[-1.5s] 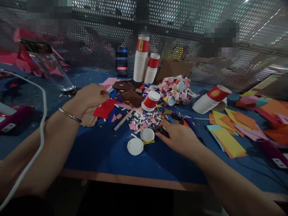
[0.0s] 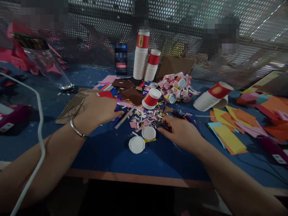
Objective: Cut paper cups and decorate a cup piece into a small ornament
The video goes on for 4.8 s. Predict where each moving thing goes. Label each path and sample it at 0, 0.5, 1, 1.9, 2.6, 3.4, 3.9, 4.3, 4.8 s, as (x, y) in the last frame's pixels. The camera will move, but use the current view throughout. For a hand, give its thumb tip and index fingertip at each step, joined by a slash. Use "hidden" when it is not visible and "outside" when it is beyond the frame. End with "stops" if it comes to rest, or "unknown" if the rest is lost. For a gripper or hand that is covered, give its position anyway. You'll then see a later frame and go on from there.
blue paper strip: hidden (128, 96) (150, 119) (152, 125) (151, 120) (151, 121) (149, 116) (140, 119) (142, 115)
small dark-handled scissors: (164, 125) (162, 121) (160, 118) (161, 118) (161, 117) (160, 118) (160, 117) (162, 115) (159, 118)
left hand: (122, 111)/(114, 110) (131, 107)/(128, 107) (154, 130)/(150, 133) (153, 132)/(149, 136) (147, 125)/(139, 132) (150, 125)/(141, 134) (148, 121)/(143, 131) (148, 118)/(145, 126) (148, 112)/(144, 119)
right hand: (160, 128)/(163, 124) (160, 124)/(163, 121) (159, 122)/(161, 121) (161, 121)/(161, 124) (161, 121)/(162, 123) (160, 123)/(161, 125) (162, 120)/(164, 124) (164, 115)/(164, 119) (158, 122)/(160, 124)

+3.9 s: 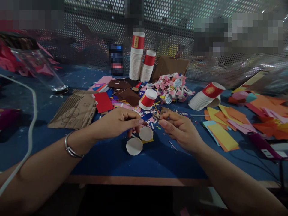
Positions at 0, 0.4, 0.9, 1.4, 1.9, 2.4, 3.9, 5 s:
blue paper strip: (146, 118) (137, 120) (139, 117) (140, 116) (135, 108) (136, 109) (145, 115) (137, 114)
small dark-handled scissors: (157, 118) (159, 116) (156, 119) (156, 126) (155, 120) (155, 120) (157, 119) (158, 118)
left hand: (145, 122)/(140, 132) (145, 119)/(142, 127) (144, 113)/(141, 120) (148, 117)/(146, 121) (140, 108)/(140, 105) (141, 109)/(139, 106) (141, 109)/(141, 108) (146, 116)/(137, 109)
right hand: (159, 120)/(161, 125) (160, 116)/(161, 120) (155, 123)/(157, 124) (149, 130)/(153, 131) (155, 123)/(157, 124) (154, 124)/(157, 125) (157, 123)/(160, 125) (156, 121)/(159, 124)

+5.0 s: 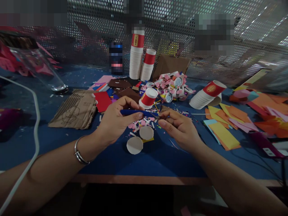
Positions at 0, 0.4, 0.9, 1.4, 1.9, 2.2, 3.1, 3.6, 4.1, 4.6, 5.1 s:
blue paper strip: (137, 113) (139, 114) (141, 119) (145, 116) (149, 122) (140, 113) (147, 119) (148, 122) (136, 118) (133, 116) (138, 108)
small dark-handled scissors: (159, 117) (159, 117) (158, 115) (160, 120) (158, 121) (154, 119) (157, 121) (158, 121) (161, 118) (161, 126) (162, 129)
left hand: (146, 115)/(137, 108) (146, 116)/(136, 109) (147, 121)/(140, 108) (150, 121)/(135, 104) (152, 122)/(145, 114) (149, 123)/(145, 107) (152, 131)/(156, 114) (152, 133)/(158, 117) (142, 126)/(145, 110) (136, 120)/(138, 116) (140, 115)/(137, 103)
right hand: (157, 120)/(159, 123) (157, 121)/(159, 124) (158, 119)/(162, 120) (152, 126)/(158, 119) (149, 127)/(155, 121) (150, 126)/(153, 121) (154, 124)/(155, 128) (153, 127)/(153, 128) (157, 123)/(160, 124) (157, 128)/(160, 124) (159, 127)/(165, 127)

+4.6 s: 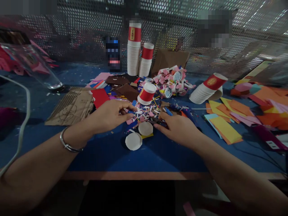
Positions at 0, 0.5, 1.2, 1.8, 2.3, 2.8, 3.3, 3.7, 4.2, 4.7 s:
blue paper strip: (131, 112) (136, 103) (138, 108) (135, 103) (127, 109) (127, 109) (149, 121) (147, 119) (145, 118) (145, 121)
long translucent pen: hidden hidden hidden hidden hidden hidden (150, 141) (188, 136) (180, 151) (177, 151)
blue craft knife: (168, 112) (168, 112) (177, 124) (172, 127) (172, 128) (162, 118) stops
left hand: (134, 116)/(137, 112) (138, 110)/(134, 98) (140, 109)/(136, 108) (137, 105)/(131, 105) (126, 111)/(125, 111) (127, 112)/(123, 112) (150, 130)/(143, 130) (150, 120)/(139, 120) (159, 128)/(143, 121) (161, 131)/(144, 124)
right hand: (156, 124)/(160, 120) (158, 123)/(164, 122) (172, 118)/(171, 116) (177, 121)/(166, 120) (177, 120)/(164, 117) (163, 116)/(159, 112) (153, 122)/(147, 114) (164, 118)/(161, 116) (155, 130)/(152, 131) (153, 131)/(149, 132)

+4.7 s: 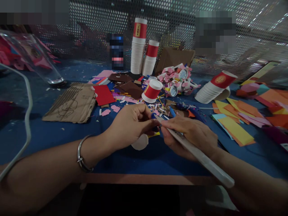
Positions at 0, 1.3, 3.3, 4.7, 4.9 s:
long translucent pen: (193, 149) (205, 142) (176, 123) (159, 127) (159, 127)
grey marker cap: hidden hidden hidden (156, 116) (148, 119)
white paper cup bottom: (150, 128) (150, 128) (150, 128) hidden (143, 114)
left hand: (172, 128)/(151, 120) (165, 124)/(152, 119) unknown
right hand: (162, 127)/(159, 129) (169, 123)/(163, 123) (162, 119)/(155, 113) (163, 110)/(159, 111) (169, 105)/(163, 112)

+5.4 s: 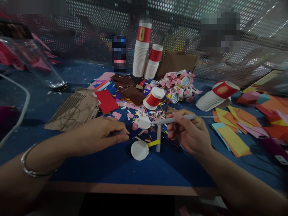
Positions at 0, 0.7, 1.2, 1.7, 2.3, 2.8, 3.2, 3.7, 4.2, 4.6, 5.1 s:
grey marker pen: (175, 120) (147, 133) (145, 134) (143, 133) (145, 134) (145, 134) (145, 134) (144, 134) (155, 128) (157, 140) (156, 142)
left hand: (128, 135)/(124, 137) (127, 161)/(124, 159) (129, 162)/(124, 160) unknown
right hand: (173, 113)/(169, 119) (143, 135)/(138, 132) (142, 136)/(135, 132) (140, 137)/(133, 133) (142, 135)/(136, 132) (142, 136)/(137, 133) (142, 136)/(136, 133) (141, 138)/(134, 134) (151, 131)/(144, 126) (153, 143)/(143, 138) (151, 144)/(142, 141)

